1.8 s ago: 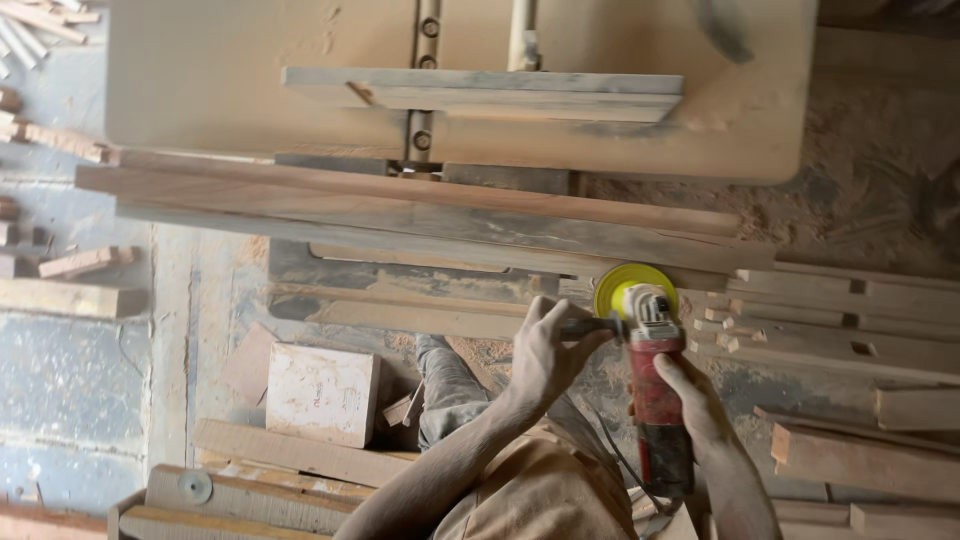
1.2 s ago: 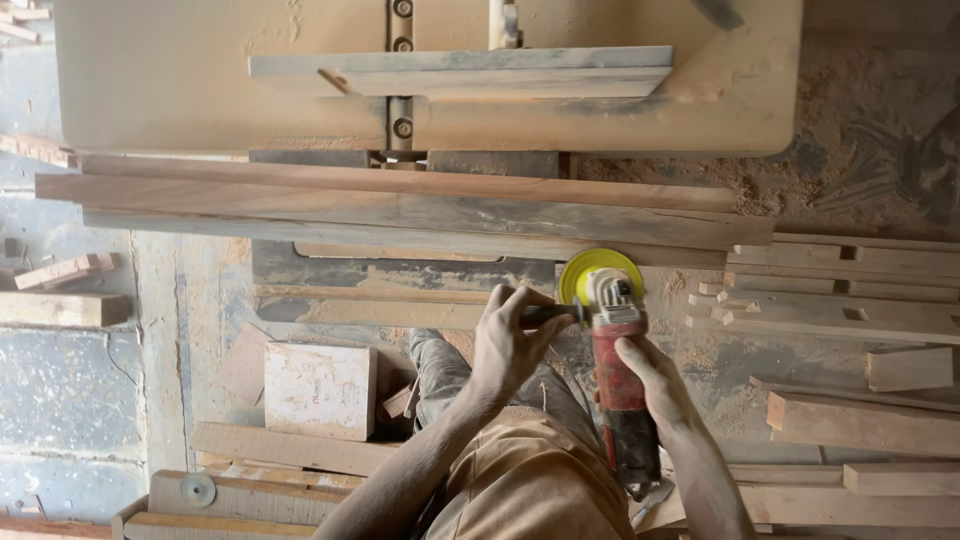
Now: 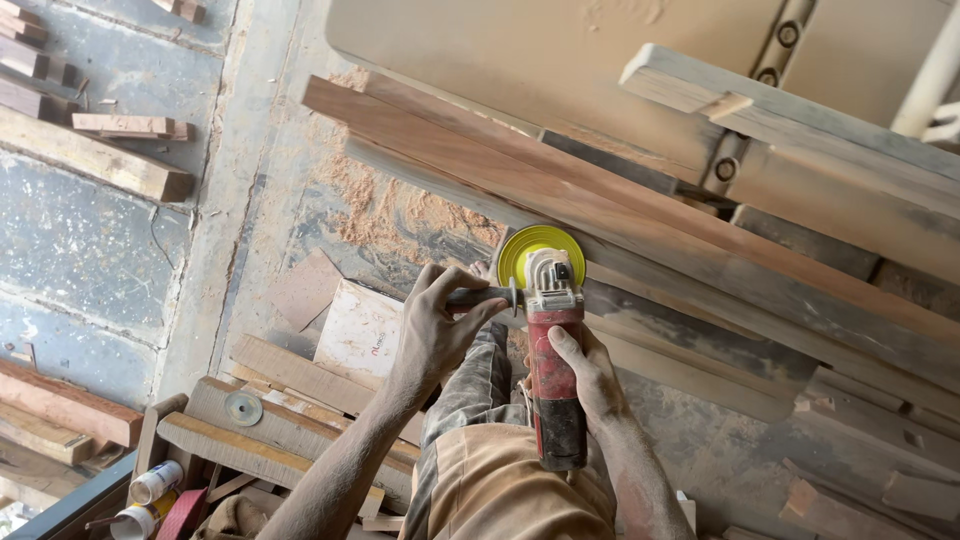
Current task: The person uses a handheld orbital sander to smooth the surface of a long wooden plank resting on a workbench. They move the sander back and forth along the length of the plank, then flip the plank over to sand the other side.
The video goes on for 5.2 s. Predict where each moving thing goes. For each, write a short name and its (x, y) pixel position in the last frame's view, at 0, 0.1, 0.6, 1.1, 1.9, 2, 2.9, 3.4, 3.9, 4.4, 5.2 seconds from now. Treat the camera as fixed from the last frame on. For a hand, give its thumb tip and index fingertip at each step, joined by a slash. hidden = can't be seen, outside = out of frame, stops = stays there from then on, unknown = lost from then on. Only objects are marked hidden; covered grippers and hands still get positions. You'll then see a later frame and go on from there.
red angle grinder with yellow sanding disc: (554, 339) (529, 327) (370, 266) (350, 216) (633, 313) (652, 324) (323, 169) (375, 199) (350, 171) (414, 225) (587, 300)
left hand: (503, 305)/(485, 289) (476, 294)/(457, 278) (305, 243)/(294, 235) (282, 209)/(272, 195) (581, 275)/(561, 260) (601, 280)/(578, 264) (264, 157)/(259, 157) (318, 178)/(310, 164) (289, 159)/(287, 151) (352, 200)/(343, 185) (535, 256)/(525, 239)
right hand: (558, 332)/(541, 328) (534, 320)/(520, 319) (351, 257)/(359, 250) (329, 199)/(348, 200) (642, 296)/(629, 299) (663, 307)/(644, 315) (308, 148)/(329, 163) (378, 191)/(395, 199) (345, 165)/(364, 164) (415, 220)/(429, 229) (589, 287)/(585, 292)

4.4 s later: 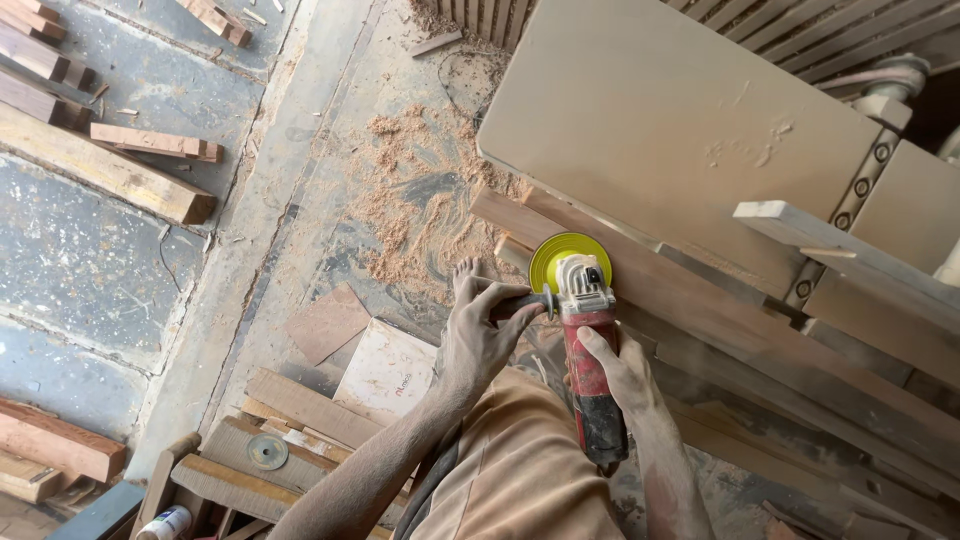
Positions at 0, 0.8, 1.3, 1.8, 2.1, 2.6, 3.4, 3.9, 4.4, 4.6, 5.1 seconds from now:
red angle grinder with yellow sanding disc: (590, 341) (739, 424) (828, 467) (673, 360) (560, 301) (724, 401) (942, 528) outside (926, 512) (873, 485) (694, 387)
left hand: (537, 313)/(521, 292) (709, 386)/(689, 362) (818, 422)/(790, 396) (613, 339)/(592, 318) (495, 297)/(474, 284) (665, 379)/(645, 357) (920, 503)/(893, 478) outside/(937, 502) (890, 493)/(860, 467) (829, 469)/(801, 446) (628, 388)/(605, 371)
right hand: (587, 333)/(578, 332) (736, 409)/(710, 402) (828, 449)/(800, 436) (677, 339)/(656, 338) (555, 284)/(547, 276) (726, 382)/(703, 375) (935, 501)/(896, 485) outside/(939, 526) (918, 486)/(882, 478) (864, 458)/(834, 447) (690, 369)/(673, 357)

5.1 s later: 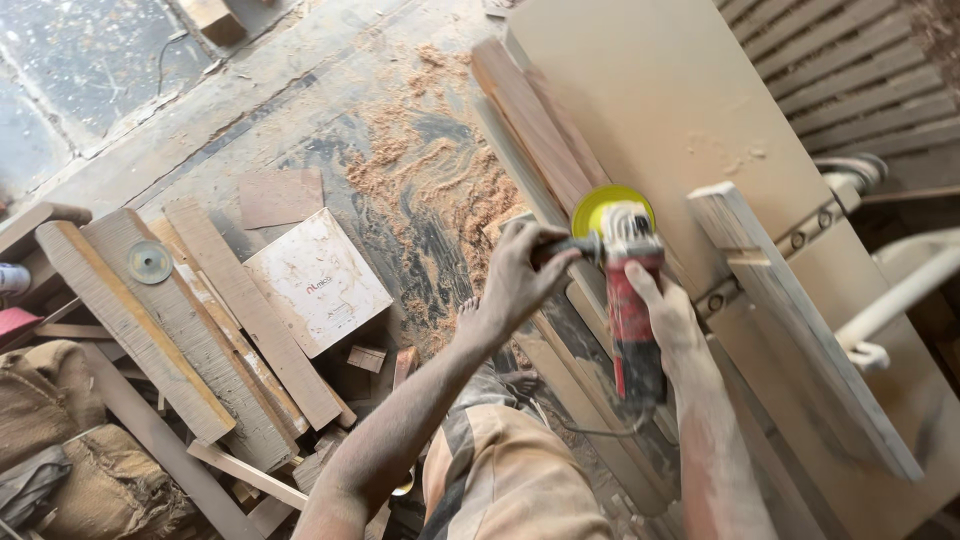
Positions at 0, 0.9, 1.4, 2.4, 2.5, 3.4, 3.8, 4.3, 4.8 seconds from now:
red angle grinder with yellow sanding disc: (631, 289) (627, 276) (731, 435) outside outside outside outside outside outside
left hand: (573, 255)/(559, 238) (571, 260)/(559, 244) (685, 420)/(672, 395) outside outside outside outside outside/(888, 531) (861, 491)/(862, 476)
right hand: (636, 267)/(624, 272) (625, 250)/(617, 266) (728, 411)/(707, 402) outside outside outside outside outside outside/(815, 524)

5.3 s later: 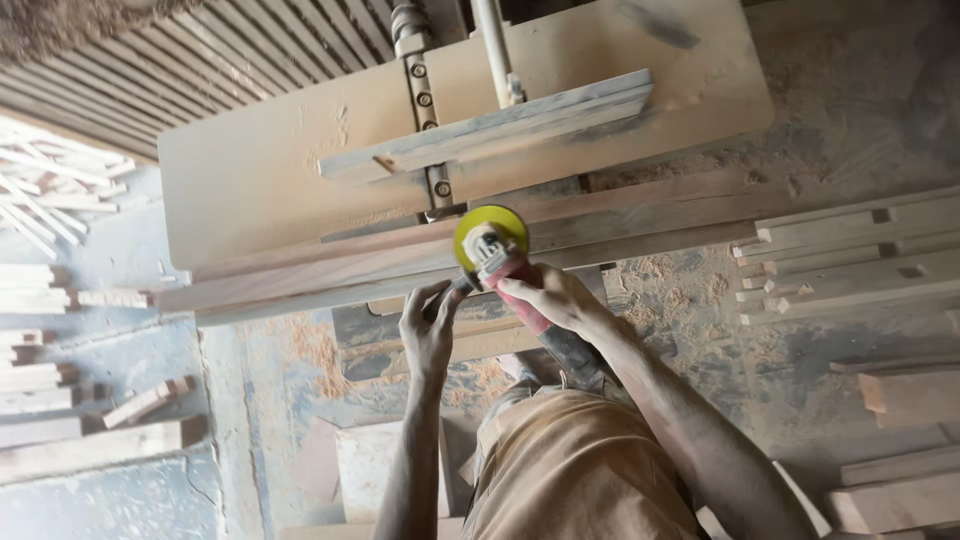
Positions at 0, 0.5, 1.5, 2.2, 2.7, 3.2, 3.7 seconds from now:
red angle grinder with yellow sanding disc: (521, 293) (534, 288) (809, 258) (951, 265) (844, 255) (707, 225) (858, 226)
left hand: (455, 292)/(447, 285) (483, 331)/(472, 324) (759, 280)/(734, 275) (893, 251)/(857, 238) (774, 273)/(746, 269) (667, 278)/(647, 281) (804, 260)/(772, 267)
right hand: (506, 286)/(513, 299) (516, 290)/(531, 297) (796, 246)/(779, 256) (937, 258)/(911, 259) (827, 262)/(802, 253) (704, 229)/(686, 230) (850, 220)/(834, 226)

